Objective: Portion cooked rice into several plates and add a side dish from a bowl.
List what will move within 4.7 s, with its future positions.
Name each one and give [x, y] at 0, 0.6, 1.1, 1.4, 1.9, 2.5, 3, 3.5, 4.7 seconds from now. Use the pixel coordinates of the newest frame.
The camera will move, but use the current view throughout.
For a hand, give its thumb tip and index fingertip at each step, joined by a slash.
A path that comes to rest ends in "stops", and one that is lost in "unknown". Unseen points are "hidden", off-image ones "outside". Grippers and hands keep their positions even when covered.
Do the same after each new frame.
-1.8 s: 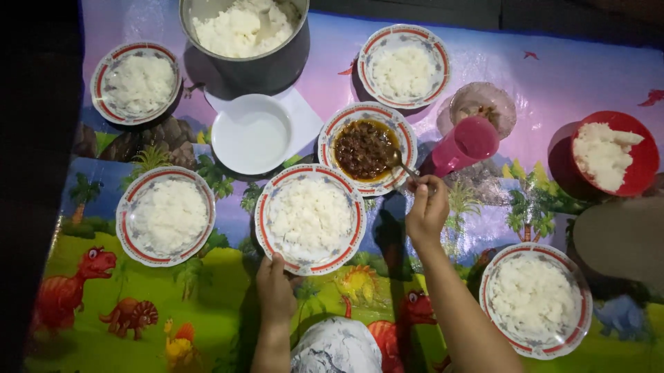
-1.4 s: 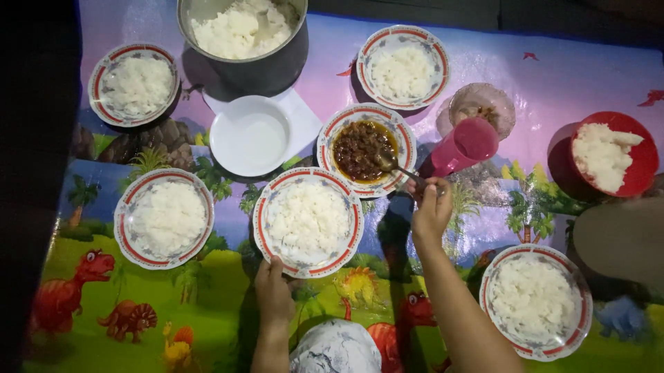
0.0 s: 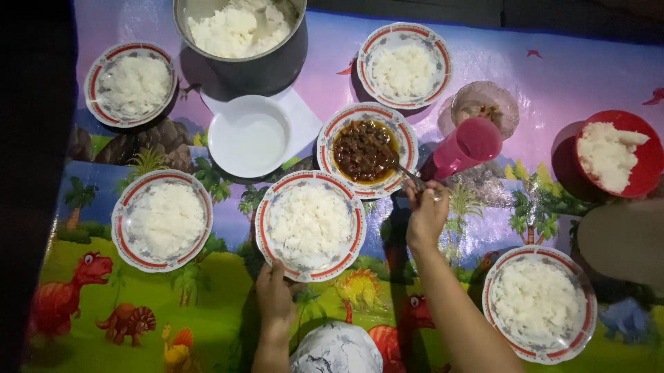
red-rimmed plate of rice: [310, 226] [311, 225] [312, 224] [313, 223] [319, 221] [342, 210] [354, 211] stops
metal spoon: [409, 173] [416, 174] [418, 171] [418, 171] [423, 170] [438, 159] [447, 167] [453, 167] [421, 178]
left hand: [277, 260]/[286, 252] [277, 260]/[286, 251] [278, 258]/[288, 252] [279, 258]/[289, 250] [283, 254]/[294, 247] [301, 240]/[313, 237] [306, 245]/[321, 241] stops
right hand: [431, 188]/[428, 185] [444, 182]/[438, 179] [443, 185]/[441, 180] [449, 185]/[446, 182] [457, 186]/[452, 181] [503, 163]/[488, 158] [527, 155]/[511, 156] [538, 162]/[518, 167] [473, 177]/[459, 176]

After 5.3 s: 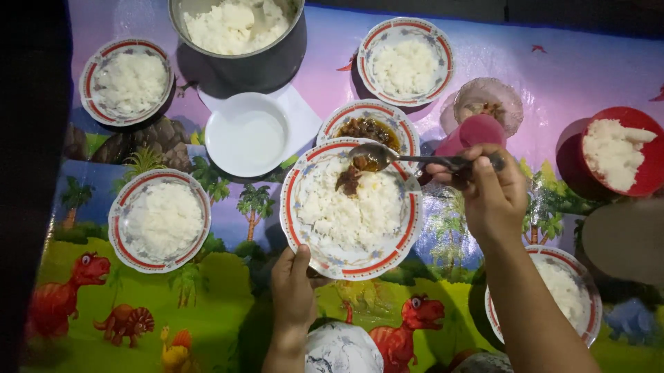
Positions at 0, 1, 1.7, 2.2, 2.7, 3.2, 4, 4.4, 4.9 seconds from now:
red-rimmed plate of rice: [351, 208] [349, 208] [349, 209] [332, 211] [316, 213] [319, 216] [325, 213] [342, 204] [353, 202]
metal spoon: [423, 160] [406, 174] [394, 181] [431, 157] [418, 170] [416, 165] [425, 170] [434, 159] [422, 169]
left hand: [302, 246]/[317, 242] [301, 247]/[315, 243] [302, 247]/[316, 244] [291, 251]/[303, 243] [278, 254]/[289, 245] [282, 255]/[292, 247] [287, 250]/[298, 242] [303, 240]/[315, 236] [311, 234]/[322, 228]
right hand: [482, 157]/[468, 156] [462, 182]/[451, 179] [451, 198]/[441, 199] [476, 175]/[470, 172] [445, 186]/[442, 181] [428, 187]/[426, 182] [454, 185]/[451, 182] [473, 176]/[470, 172] [480, 182]/[474, 176]

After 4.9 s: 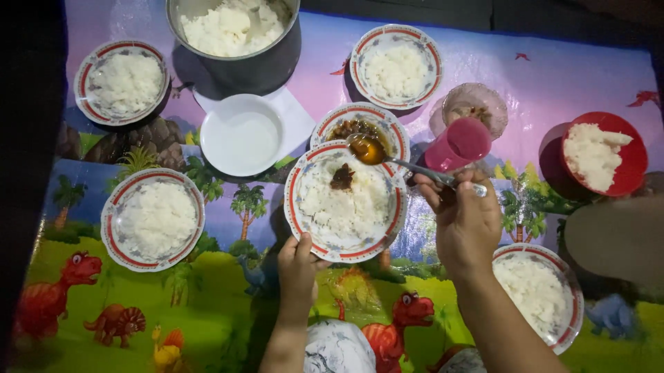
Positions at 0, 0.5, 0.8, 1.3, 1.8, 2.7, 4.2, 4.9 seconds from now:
red-rimmed plate of rice: [345, 201] [348, 200] [348, 201] [347, 199] [346, 201] [349, 203] [341, 214] [367, 227]
metal spoon: [413, 168] [411, 174] [406, 183] [411, 182] [421, 187] [401, 193] [400, 173] hidden
left hand: [305, 234]/[316, 227] [307, 233]/[318, 227] [307, 233]/[319, 227] [306, 235]/[316, 229] [305, 236]/[317, 229] [307, 237]/[320, 231] [295, 245]/[308, 239] [297, 247]/[316, 247]
right hand: [468, 180]/[463, 175] [474, 190]/[465, 180] [467, 199]/[459, 191] [472, 203]/[465, 196] [483, 220]/[476, 211] [448, 221]/[440, 214] [422, 206]/[427, 190] [440, 240]/[436, 223]

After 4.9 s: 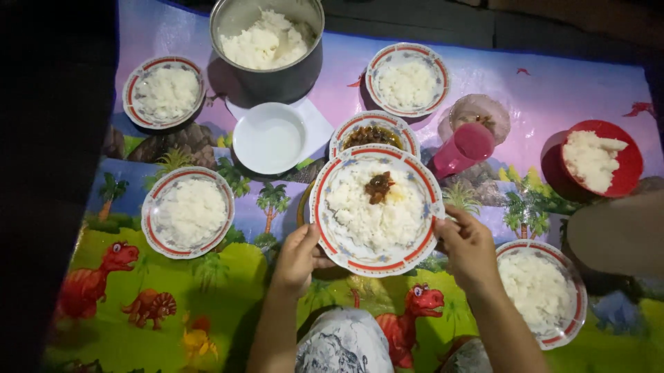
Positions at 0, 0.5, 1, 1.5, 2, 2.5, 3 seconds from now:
red-rimmed plate of rice: [377, 210] [375, 220] [374, 247] [386, 273] [384, 265] [384, 250] [384, 247]
left hand: [313, 225]/[330, 227] [299, 228]/[320, 229] [286, 254]/[309, 254] [303, 283]/[323, 282] [334, 268]/[343, 275] [341, 253]/[346, 256] [323, 244]/[321, 239]
right hand: [442, 222]/[438, 208] [450, 235]/[443, 218] [461, 280]/[456, 256] [471, 306]/[468, 279] [432, 287]/[436, 275] [427, 270]/[431, 261] [446, 261]/[446, 252]

